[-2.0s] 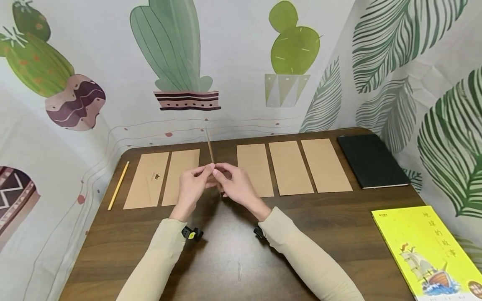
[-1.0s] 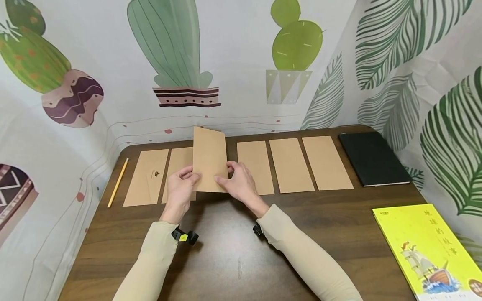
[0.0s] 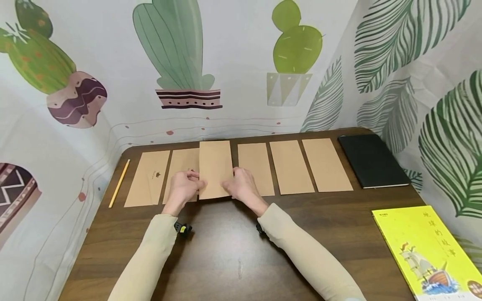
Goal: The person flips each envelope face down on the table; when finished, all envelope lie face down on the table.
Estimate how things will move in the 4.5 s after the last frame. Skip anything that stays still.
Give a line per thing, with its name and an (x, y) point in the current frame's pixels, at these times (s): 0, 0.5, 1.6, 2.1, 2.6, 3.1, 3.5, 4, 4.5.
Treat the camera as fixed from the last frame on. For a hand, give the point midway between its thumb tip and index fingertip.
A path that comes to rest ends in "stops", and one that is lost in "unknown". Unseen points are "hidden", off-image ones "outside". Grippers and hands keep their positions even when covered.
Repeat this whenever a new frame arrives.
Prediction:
left hand: (204, 180) (205, 182) (207, 186) (193, 181) (171, 184) (168, 183) (168, 183) stops
right hand: (229, 176) (228, 190) (228, 189) (217, 187) (194, 193) (186, 187) (190, 188) stops

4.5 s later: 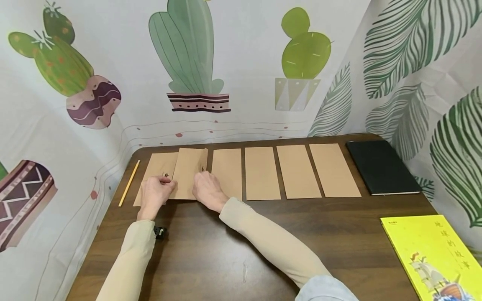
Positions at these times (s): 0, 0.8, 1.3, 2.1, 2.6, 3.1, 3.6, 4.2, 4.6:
brown paper envelope: (189, 173) (187, 173) (186, 171) (189, 170) (190, 165) (186, 161) (177, 160) (181, 163) (183, 167)
left hand: (173, 182) (177, 180) (179, 180) (181, 182) (189, 176) (183, 169) (175, 172) (167, 173) (171, 176)
right hand: (200, 188) (202, 188) (201, 183) (200, 179) (195, 176) (184, 173) (180, 177) (193, 176) (196, 176)

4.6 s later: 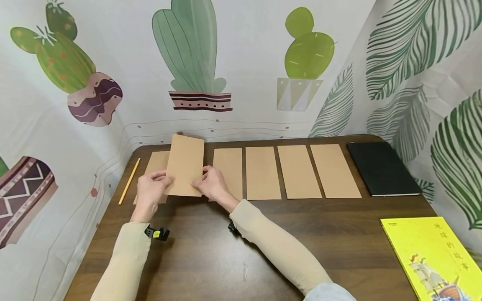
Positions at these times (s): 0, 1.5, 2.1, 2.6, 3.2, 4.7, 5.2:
brown paper envelope: (185, 166) (191, 175) stops
left hand: (171, 174) (179, 188) (180, 188) (168, 181) (145, 186) (144, 190) (141, 188)
right hand: (197, 175) (203, 191) (203, 189) (189, 189) (164, 196) (158, 194) (162, 190)

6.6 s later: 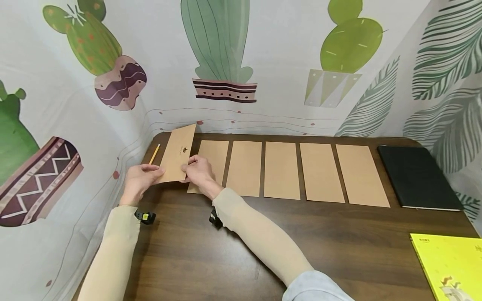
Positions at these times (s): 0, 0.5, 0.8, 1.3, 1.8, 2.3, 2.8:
brown paper envelope: (176, 154) (174, 150) (171, 150) (166, 151) (168, 153) (172, 163) (174, 166)
left hand: (162, 169) (169, 160) (163, 157) (152, 160) (153, 165) (157, 174) (159, 178)
right hand: (183, 166) (169, 163) (164, 162) (174, 164) (179, 163) (180, 179) (181, 184)

